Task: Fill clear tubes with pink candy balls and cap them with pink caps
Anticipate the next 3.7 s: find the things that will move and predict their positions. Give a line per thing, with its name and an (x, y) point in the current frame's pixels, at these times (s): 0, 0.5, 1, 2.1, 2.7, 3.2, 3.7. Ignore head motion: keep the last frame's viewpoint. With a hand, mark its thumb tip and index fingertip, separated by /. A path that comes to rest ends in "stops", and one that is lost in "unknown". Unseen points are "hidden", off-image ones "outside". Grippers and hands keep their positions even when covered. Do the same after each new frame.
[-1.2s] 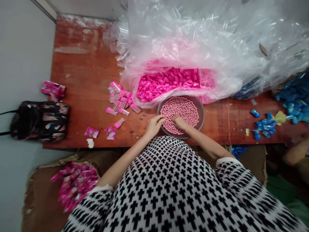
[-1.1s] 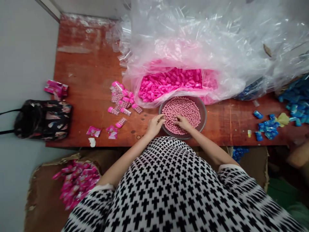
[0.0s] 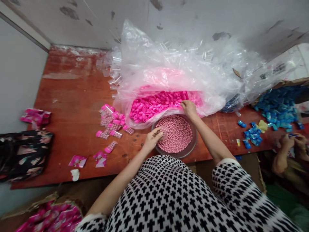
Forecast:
clear plastic tube: (160, 133) (158, 128) (168, 123) (166, 133) (165, 138) (150, 143) (107, 135)
pink cap: hidden (183, 97) (174, 123) (171, 132) (170, 136) (153, 139) (112, 131)
left hand: (163, 133)/(163, 129) (161, 125)/(161, 123) (169, 124)/(169, 121) (169, 134)/(170, 130) (167, 138)/(170, 134) (151, 141)/(154, 137) (112, 135)/(116, 131)
right hand: (181, 104)/(180, 104) (181, 99)/(181, 95) (174, 127)/(171, 121) (172, 136)/(171, 132) (172, 137)/(168, 136) (153, 138)/(151, 139) (108, 131)/(111, 131)

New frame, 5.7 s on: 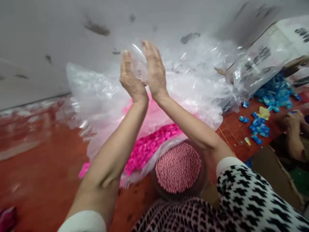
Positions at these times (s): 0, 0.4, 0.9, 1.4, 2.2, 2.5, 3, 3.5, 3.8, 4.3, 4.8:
bunch of clear tubes: (139, 64) outside outside outside stops
clear plastic tube: hidden hidden hidden (186, 164) (173, 174) (169, 177) (174, 183) (168, 175) (170, 184) (171, 196) (147, 217)
left hand: (124, 58)/(133, 53) (178, 158)/(177, 149) (173, 182)/(174, 172) (172, 213)/(171, 199) (181, 200)/(181, 189) (167, 194)/(163, 183) (173, 185)/(171, 175) (162, 192)/(159, 181) (171, 191)/(167, 179) (170, 196)/(169, 184) (148, 224)/(149, 205)
right hand: (147, 52)/(141, 44) (194, 161)/(186, 149) (193, 168)/(190, 165) (185, 163)/(185, 158) unknown

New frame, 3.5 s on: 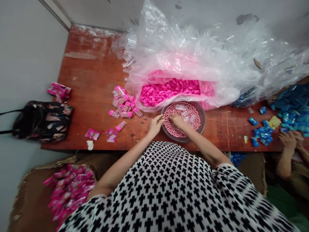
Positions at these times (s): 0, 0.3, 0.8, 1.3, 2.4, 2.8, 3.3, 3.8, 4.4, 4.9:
clear plastic tube: (170, 119) (172, 117) (171, 118) (156, 121) (166, 109) (164, 114) (164, 115) (166, 114) (160, 125) (130, 112)
pink cap: hidden hidden hidden hidden (177, 101) (168, 112) (168, 112) (171, 113) (164, 122) (147, 119)
left hand: (164, 120)/(164, 115) (171, 121)/(171, 114) (170, 119)/(172, 115) (153, 121)/(155, 118) (165, 111)/(166, 107) (164, 115)/(166, 111) (163, 115)/(165, 111) (165, 117)/(168, 112) (162, 124)/(163, 121) (138, 109)/(136, 104)
right hand: (171, 119)/(170, 119) (174, 120)/(173, 116) (174, 120)/(170, 116) (163, 93)/(162, 92) (174, 105)/(171, 99) (167, 116)/(161, 109) (168, 119)/(165, 109) (172, 111)/(166, 111) (164, 117)/(160, 123) (181, 109)/(182, 106)

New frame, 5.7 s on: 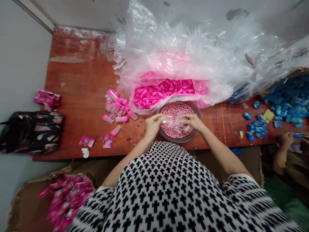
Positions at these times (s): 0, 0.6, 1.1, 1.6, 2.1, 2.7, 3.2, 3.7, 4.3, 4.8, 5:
clear plastic tube: (167, 120) (170, 114) (169, 116) (170, 118) (152, 120) (142, 115) (156, 108) (157, 107) (158, 116) (155, 114) (161, 117)
pink cap: hidden hidden hidden hidden hidden (159, 90) (165, 109) (169, 105) (163, 114) (160, 112) (167, 116)
left hand: (164, 117)/(163, 114) (168, 125)/(170, 121) (167, 117)/(169, 114) (170, 120)/(172, 117) (153, 120)/(156, 117) (143, 112)/(145, 109) (156, 109)/(156, 106) (157, 111)/(158, 107) (161, 117)/(163, 114) (159, 115)/(159, 110) (163, 118)/(164, 114)
right hand: (181, 123)/(179, 120) (171, 113)/(171, 114) (170, 120)/(170, 116) (171, 122)/(169, 120) (162, 98)/(162, 98) (159, 95)/(159, 95) (166, 112)/(160, 104) (167, 110)/(163, 102) (162, 118)/(162, 116) (172, 114)/(169, 110) (169, 114)/(165, 114)

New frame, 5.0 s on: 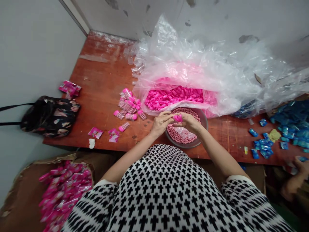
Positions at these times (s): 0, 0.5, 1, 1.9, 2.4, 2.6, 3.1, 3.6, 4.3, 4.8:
clear plastic tube: hidden hidden (181, 128) (174, 121) (177, 120) (179, 120) (178, 118) (177, 119) (169, 117) (154, 117)
right hand: (181, 116)/(176, 117) (172, 115)/(166, 119) (180, 128)/(182, 126) (176, 120)/(175, 121) (178, 123)/(177, 118) (181, 122)/(179, 117) (185, 115)/(183, 115) (175, 120)/(175, 121) (177, 102)/(175, 103) (158, 98)/(161, 95)

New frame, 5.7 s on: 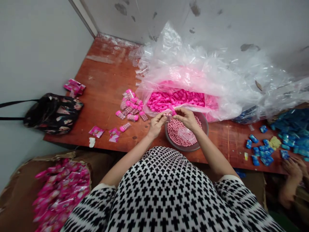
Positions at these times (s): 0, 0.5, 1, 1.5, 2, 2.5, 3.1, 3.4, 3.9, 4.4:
clear plastic tube: (168, 115) (166, 119) (171, 121) (167, 118) (164, 119) (136, 102) stops
pink cap: (174, 113) (170, 116) (175, 119) (170, 115) (167, 116) (141, 102) hidden hidden hidden hidden
clear plastic tube: hidden hidden hidden hidden hidden (185, 120) (179, 122) (174, 124) (180, 124) (178, 123)
left hand: (166, 117)/(168, 114) (170, 121)/(172, 120) (174, 124)/(174, 127) (170, 119)/(171, 116) (168, 119)/(169, 117) (150, 109)/(149, 105) (170, 127)/(171, 125) (170, 125)/(170, 120) (178, 125)/(180, 122) (177, 124)/(178, 121)
right hand: (174, 116)/(173, 112) (172, 122)/(172, 119) (175, 126)/(171, 115) (168, 129)/(171, 111) (163, 127)/(167, 113) (187, 121)/(186, 119) (181, 123)/(180, 125) (175, 127)/(174, 126) (181, 127)/(179, 121) (180, 127)/(177, 118)

